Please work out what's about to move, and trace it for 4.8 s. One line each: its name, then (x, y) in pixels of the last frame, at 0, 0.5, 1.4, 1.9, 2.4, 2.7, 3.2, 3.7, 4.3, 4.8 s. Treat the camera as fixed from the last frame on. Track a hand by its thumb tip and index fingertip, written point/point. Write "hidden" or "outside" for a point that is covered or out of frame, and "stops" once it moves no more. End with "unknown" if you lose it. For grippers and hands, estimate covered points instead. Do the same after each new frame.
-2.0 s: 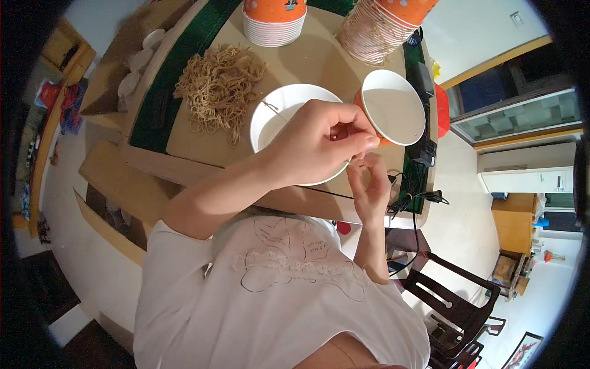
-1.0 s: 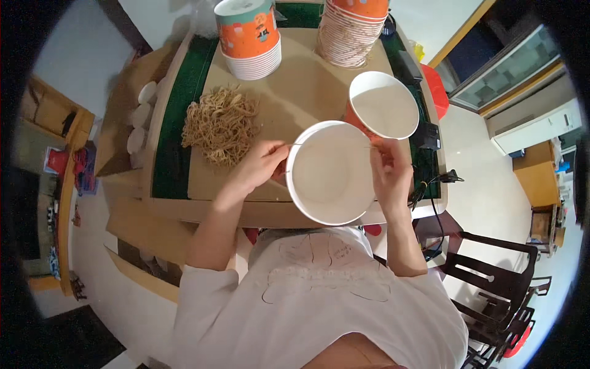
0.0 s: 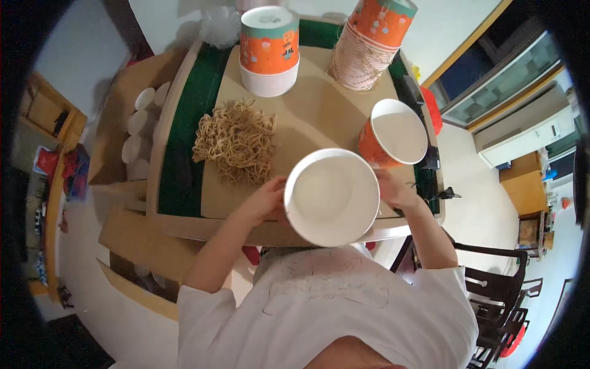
orange paper bucket: (332, 196) (387, 3) (384, 16) stops
orange paper bucket: (395, 134) (395, 134) (395, 134) (390, 133) (360, 139) stops
left hand: (291, 184)/(294, 180) outside outside (261, 155)/(258, 139) (263, 180)/(261, 178) (250, 150)/(249, 149) (252, 137)/(256, 132) (218, 168)/(209, 171) (238, 166)/(234, 164) (225, 147)/(220, 152)
right hand: (364, 184)/(356, 175) (441, 9)/outside (392, 58)/(387, 46) (418, 126)/(415, 113) (405, 132)/(408, 118) (395, 184)/(390, 175) (361, 208)/(355, 201) (380, 245)/(380, 247) (319, 224)/(335, 226) (327, 228)/(333, 232)

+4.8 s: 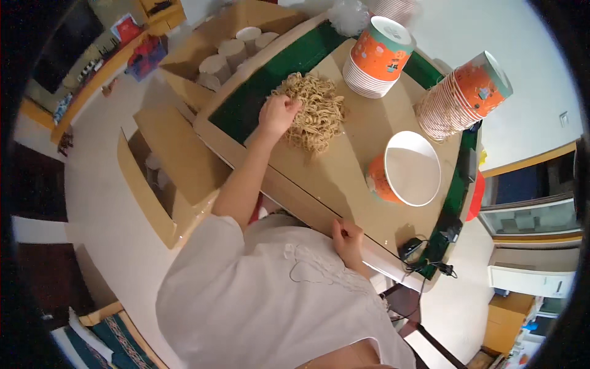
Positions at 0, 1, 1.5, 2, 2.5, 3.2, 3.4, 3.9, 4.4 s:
piece of twine: hidden hidden (370, 230) (377, 241) (410, 217) (418, 211) (389, 240) (381, 239) (382, 241)
left hand: (295, 104)/(289, 106) (373, 168)/(368, 166) (303, 221)/(300, 220) (299, 223)/(300, 221) (421, 207)/(412, 202) (419, 207)/(416, 205) (420, 196)/(422, 193) (406, 184)/(414, 183) (410, 189)/(414, 186)
right hand: (333, 225)/(336, 232) (371, 199)/(354, 190) (416, 224)/(409, 222) (424, 228)/(418, 225) (406, 220)/(401, 219) (416, 213)/(415, 212) (414, 207)/(414, 208) (410, 200)/(409, 201) (409, 200)/(409, 200)

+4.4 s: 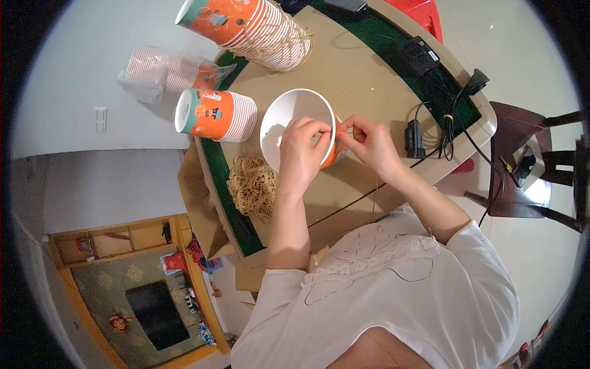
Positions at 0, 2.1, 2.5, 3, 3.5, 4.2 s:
orange paper bucket: (300, 128) (296, 145) (294, 146) (299, 143) (296, 147) (292, 151)
piece of twine: (376, 187) (319, 218) (323, 194) (330, 203) (331, 195) (323, 205)
left hand: (325, 134)/(324, 127) (335, 161)/(332, 158) (328, 140)/(335, 150) (327, 136)/(332, 143) (330, 149)/(331, 150) (316, 160)/(318, 152)
right hand: (341, 136)/(344, 133) (340, 147)/(335, 143) (336, 152)/(332, 148) (339, 148)/(332, 145) (341, 154)/(333, 143) (328, 153)/(328, 149)

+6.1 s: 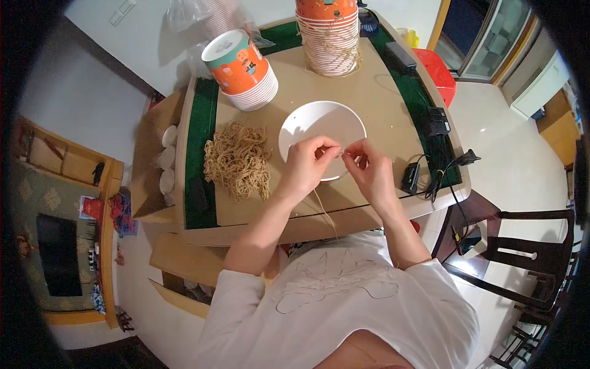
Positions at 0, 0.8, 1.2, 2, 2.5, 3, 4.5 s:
orange paper bucket: (323, 137) (320, 146) (320, 146) (319, 149) (323, 149) (318, 144) (344, 144)
piece of twine: (320, 200) (315, 205) (317, 204) (313, 202) (345, 164) (345, 163) (311, 113)
left hand: (337, 151)/(336, 148) (333, 144)/(332, 144) (329, 140)/(329, 141) (337, 151)/(334, 146) (340, 160)/(335, 158) (341, 148)/(339, 149) (281, 127)/(286, 138)
right hand: (346, 158)/(351, 154) (341, 156)/(345, 153) (343, 157)/(345, 153) (344, 167)/(345, 162) (355, 169)/(355, 165) (357, 178)/(354, 169) (355, 108)/(350, 100)

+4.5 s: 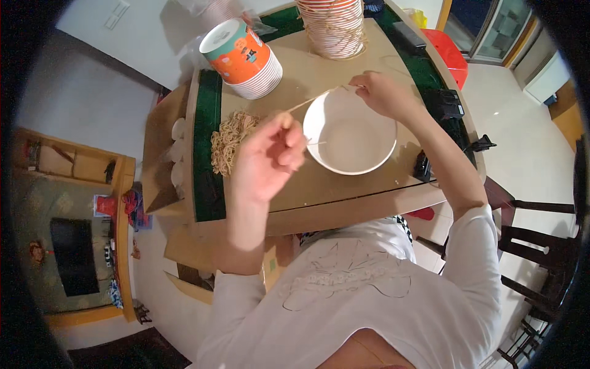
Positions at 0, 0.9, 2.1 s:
piece of twine: (309, 101) (306, 180) (349, 190)
left hand: (277, 117)/(284, 128) (301, 191)/(307, 190) (352, 175)/(351, 170)
right hand: (361, 92)/(355, 83) (396, 168)/(388, 161) (370, 187)/(372, 186)

